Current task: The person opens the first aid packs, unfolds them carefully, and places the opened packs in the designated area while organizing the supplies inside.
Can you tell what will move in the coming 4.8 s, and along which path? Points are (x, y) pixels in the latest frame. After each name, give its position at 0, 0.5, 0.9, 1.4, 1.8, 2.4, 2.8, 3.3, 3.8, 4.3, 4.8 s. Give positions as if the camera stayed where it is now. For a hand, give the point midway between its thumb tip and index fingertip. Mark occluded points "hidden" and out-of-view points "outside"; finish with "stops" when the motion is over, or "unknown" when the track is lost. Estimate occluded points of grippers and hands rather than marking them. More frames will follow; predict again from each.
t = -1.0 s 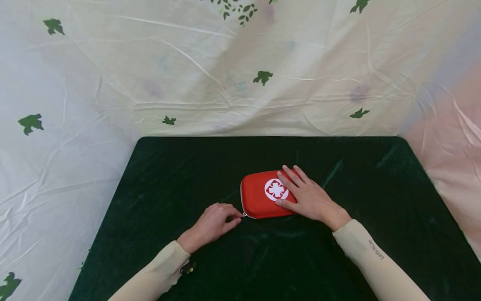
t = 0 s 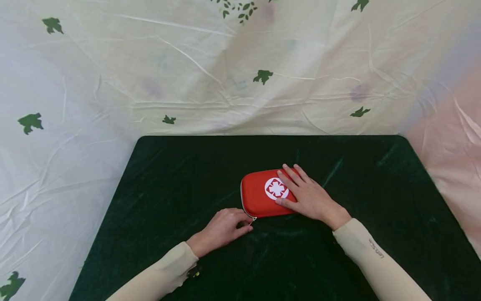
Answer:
left hand: (254, 227) (247, 200) (256, 184) (258, 180) (258, 179) (246, 187) (241, 194) (242, 206) (244, 213) (243, 210) (244, 198)

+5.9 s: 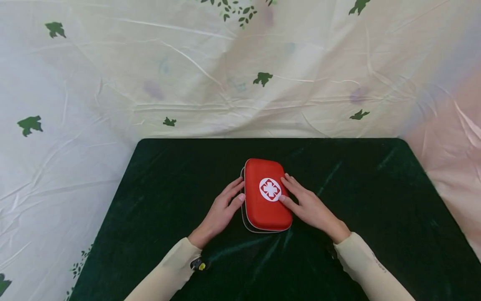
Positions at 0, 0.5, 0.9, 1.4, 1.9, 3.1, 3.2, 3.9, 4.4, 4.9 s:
red zippered first aid case: (267, 196) (268, 195) (271, 194) (277, 194) (281, 195) (288, 196) stops
left hand: (246, 188) (250, 181) (258, 178) (269, 174) (280, 175) (249, 193) (249, 193) unknown
right hand: (282, 188) (282, 192) (285, 192) (289, 189) (298, 187) (332, 187) (332, 187) (331, 194) (329, 197) (325, 193)

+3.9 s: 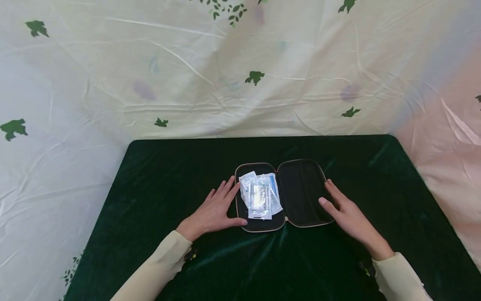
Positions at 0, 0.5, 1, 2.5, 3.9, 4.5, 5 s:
silvery white sachet: (259, 198) (259, 198) (259, 198) (257, 190) (277, 185) (293, 181) (305, 182)
right hand: (324, 191) (322, 194) (318, 190) (272, 185) (289, 184) (304, 180) (317, 178)

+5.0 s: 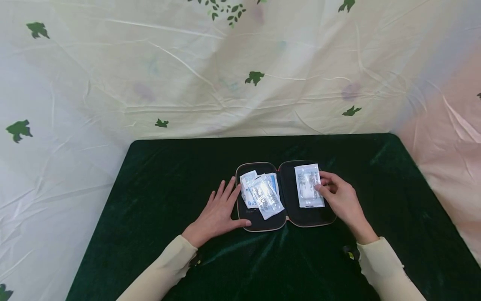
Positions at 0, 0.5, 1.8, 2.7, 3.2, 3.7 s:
silvery white sachet: (309, 186) (320, 186) (318, 184) (304, 181) stops
right hand: (319, 179) (328, 179) (326, 177) (312, 174) stops

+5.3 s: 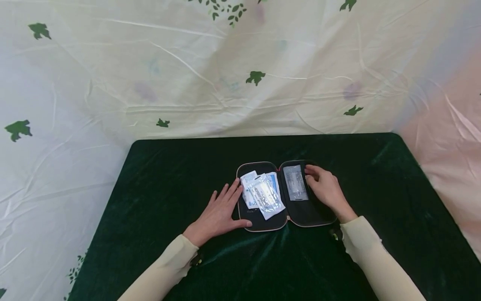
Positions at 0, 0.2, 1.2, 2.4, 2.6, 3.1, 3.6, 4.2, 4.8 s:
silvery white sachet: (267, 196) (267, 196) (267, 196) (272, 198) (274, 197) (276, 198) (283, 194) (298, 187) (315, 182)
right hand: (308, 171) (309, 173) (304, 172) (280, 186) (280, 187) (282, 187) (291, 185) (308, 179) (324, 174)

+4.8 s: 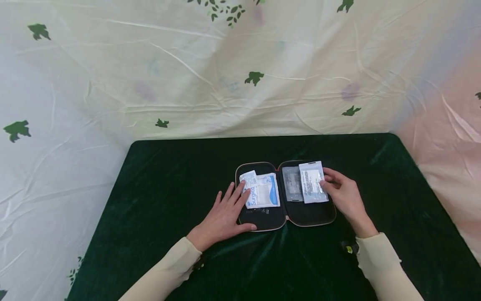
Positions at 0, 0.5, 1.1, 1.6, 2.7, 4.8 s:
right hand: (322, 174) (329, 172) (329, 172) (325, 173) (317, 175) (312, 176)

